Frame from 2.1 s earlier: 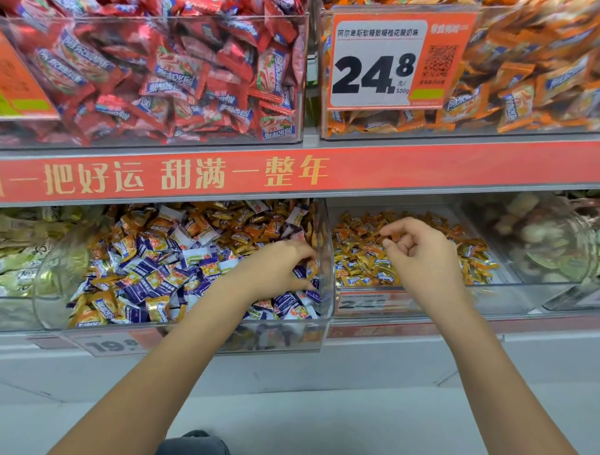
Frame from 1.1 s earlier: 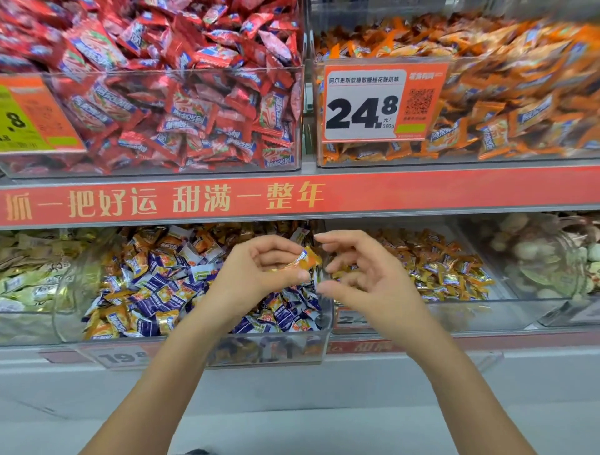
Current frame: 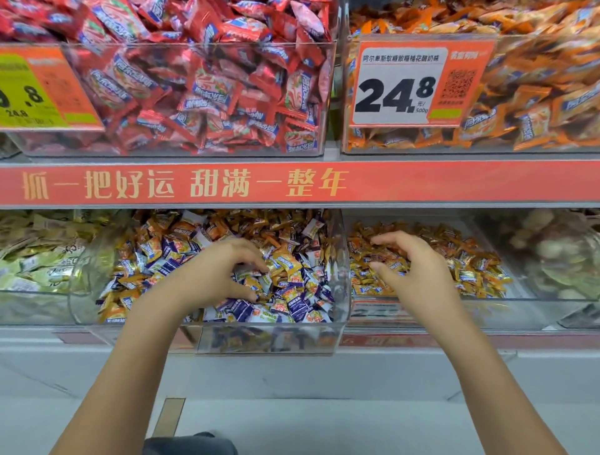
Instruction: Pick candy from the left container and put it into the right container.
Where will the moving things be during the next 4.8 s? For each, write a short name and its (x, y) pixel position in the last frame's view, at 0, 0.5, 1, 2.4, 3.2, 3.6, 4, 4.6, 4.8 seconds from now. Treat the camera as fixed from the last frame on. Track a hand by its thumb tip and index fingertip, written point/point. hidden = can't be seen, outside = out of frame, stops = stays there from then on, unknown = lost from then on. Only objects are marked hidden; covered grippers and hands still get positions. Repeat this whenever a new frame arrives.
orange wrapped candy: hidden hidden hidden (305, 300) (311, 273) (380, 236) hidden hidden hidden
orange wrapped candy: hidden hidden hidden hidden hidden hidden hidden (281, 245) (279, 233)
left hand: (261, 296)/(272, 270) (249, 316)/(268, 271) (283, 248)/(283, 252) (316, 315)/(322, 301) (322, 285)/(319, 267) (294, 251)/(283, 228) (307, 286)/(293, 239) (294, 252)/(277, 250) (295, 239)/(266, 249)
right hand: (373, 259)/(371, 239) (374, 255)/(369, 238) (374, 256)/(367, 240) (373, 258)/(370, 232) (337, 267)/(330, 245) (378, 244)/(373, 217) (377, 262)/(374, 229) (377, 256)/(370, 229) (361, 242)/(349, 221)

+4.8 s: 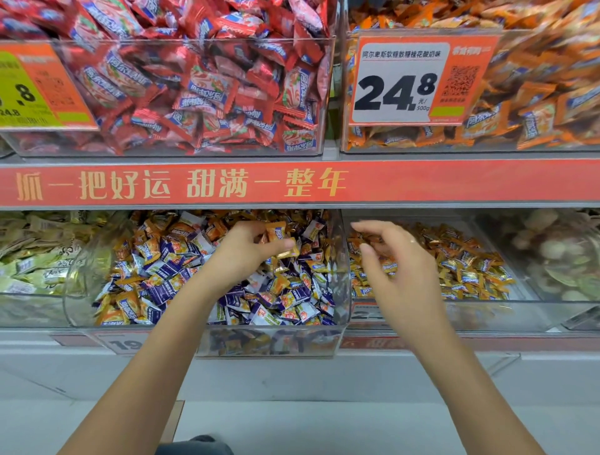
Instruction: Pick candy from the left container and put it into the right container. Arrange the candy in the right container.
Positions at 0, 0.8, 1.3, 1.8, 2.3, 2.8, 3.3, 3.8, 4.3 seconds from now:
orange wrapped candy: (278, 234) (401, 251) hidden hidden hidden hidden hidden hidden hidden
handful of orange candies: hidden hidden hidden hidden hidden hidden (253, 238) (284, 219) (270, 247)
left hand: (295, 239)/(265, 251) (391, 230)/(393, 261) (378, 247)/(377, 228) (260, 281)/(271, 276) (268, 296)/(272, 294) (257, 292)/(261, 296) (250, 285)/(248, 297) (248, 273)/(252, 282) (268, 255)/(269, 214)
right hand: (362, 243)/(349, 221) (385, 246)/(369, 220) (447, 229)/(427, 225) (304, 258)/(280, 240) (274, 300)/(272, 279) (242, 252)/(258, 203) (248, 251)/(247, 225) (262, 226)/(290, 214) (263, 278)/(276, 272)

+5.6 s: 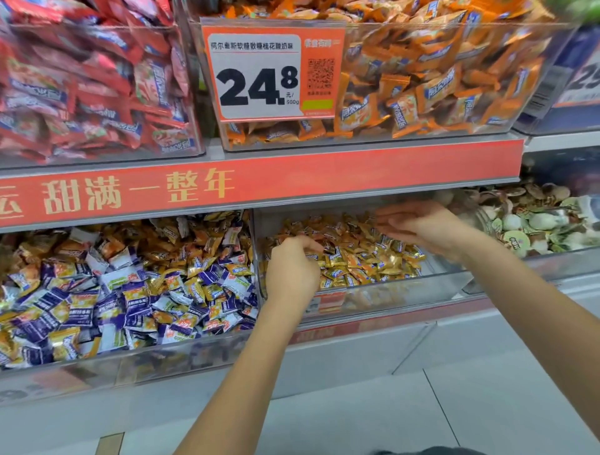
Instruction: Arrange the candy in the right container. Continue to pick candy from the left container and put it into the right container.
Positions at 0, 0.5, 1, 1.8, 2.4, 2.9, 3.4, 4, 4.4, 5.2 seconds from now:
left hand: (298, 259)/(321, 247) (310, 258)/(318, 261) (313, 260)/(310, 282) (311, 253)/(309, 270) (312, 254)/(307, 267) (310, 253)/(309, 265) (311, 255)/(310, 271) (293, 348)/(318, 325) (110, 304)/(136, 301) (130, 287)/(133, 268)
right hand: (389, 224)/(376, 216) (408, 264)/(390, 244) (334, 294)/(303, 248) (340, 285)/(315, 242) (436, 265)/(449, 270) (409, 250)/(403, 241) (403, 273)/(381, 249) (359, 278)/(350, 255) (215, 266)/(191, 257) (149, 284)/(145, 228)

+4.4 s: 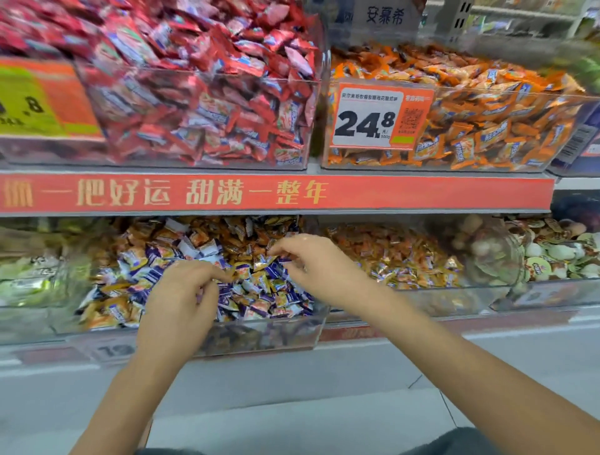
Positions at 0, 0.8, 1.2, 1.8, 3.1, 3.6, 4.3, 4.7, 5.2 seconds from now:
handful of orange candies: hidden hidden (224, 253) (244, 245) hidden hidden hidden hidden hidden
handful of orange candies: hidden hidden hidden hidden hidden hidden hidden (262, 271) (264, 258)
left hand: (210, 283)/(229, 282) (218, 271)/(212, 258) (219, 271)/(206, 252) (224, 271)/(206, 253) (243, 263)/(242, 252) (273, 269)/(267, 256) (262, 289)/(258, 252) (253, 287)/(239, 286) (238, 279)/(239, 257)
right hand: (291, 260)/(270, 251) (219, 274)/(217, 226) (218, 279)/(209, 229) (230, 249)/(229, 241) (393, 213)/(362, 228) (270, 275)/(265, 263) (268, 295)/(256, 256) (265, 275)/(250, 258) (253, 258)/(253, 253)

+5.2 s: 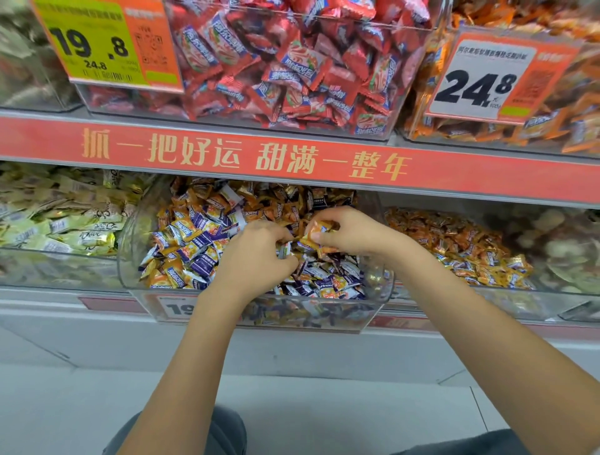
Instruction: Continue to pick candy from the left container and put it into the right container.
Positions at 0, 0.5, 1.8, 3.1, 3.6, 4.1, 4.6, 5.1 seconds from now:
handful of orange candies: (319, 235) (334, 227) hidden hidden hidden hidden hidden hidden
handful of orange candies: hidden hidden hidden (284, 227) (323, 228) (343, 225) (451, 241) hidden
purple and white wrapped candy: hidden hidden hidden hidden (305, 201) (268, 217) hidden hidden
left hand: (293, 253)/(293, 231) (310, 267)/(313, 243) (318, 242)/(314, 238) (271, 229)/(256, 233) (295, 217)/(289, 193) (283, 217)/(280, 208) (308, 250)/(320, 249) (306, 251)/(312, 250)
right hand: (308, 233)/(306, 229) (323, 221)/(318, 214) (329, 228)/(321, 211) (283, 239)/(276, 208) (294, 213)/(299, 210) (315, 218)/(319, 222) (437, 216)/(431, 223) (450, 233)/(441, 227)

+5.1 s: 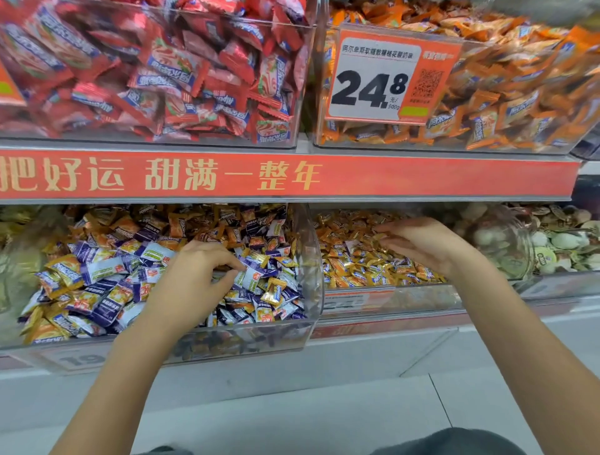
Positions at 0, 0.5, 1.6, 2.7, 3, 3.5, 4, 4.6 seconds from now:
handful of orange candies: hidden hidden hidden hidden hidden (221, 236) (242, 242) (381, 239)
orange wrapped candy: hidden hidden hidden hidden hidden hidden (210, 242) (281, 268)
left hand: (235, 270)/(243, 268) (246, 267)/(253, 261) (273, 274)/(280, 268) (194, 281)/(191, 264) (187, 282)/(181, 273) (213, 243)/(199, 201) (199, 251)/(201, 234) (272, 275)/(277, 257)
right hand: (385, 233)/(377, 228) (368, 232)/(367, 228) (355, 235)/(357, 232) (188, 266)/(190, 218) (181, 266)/(195, 217) (202, 247)/(203, 242) (219, 229)/(220, 235) (364, 233)/(359, 247)

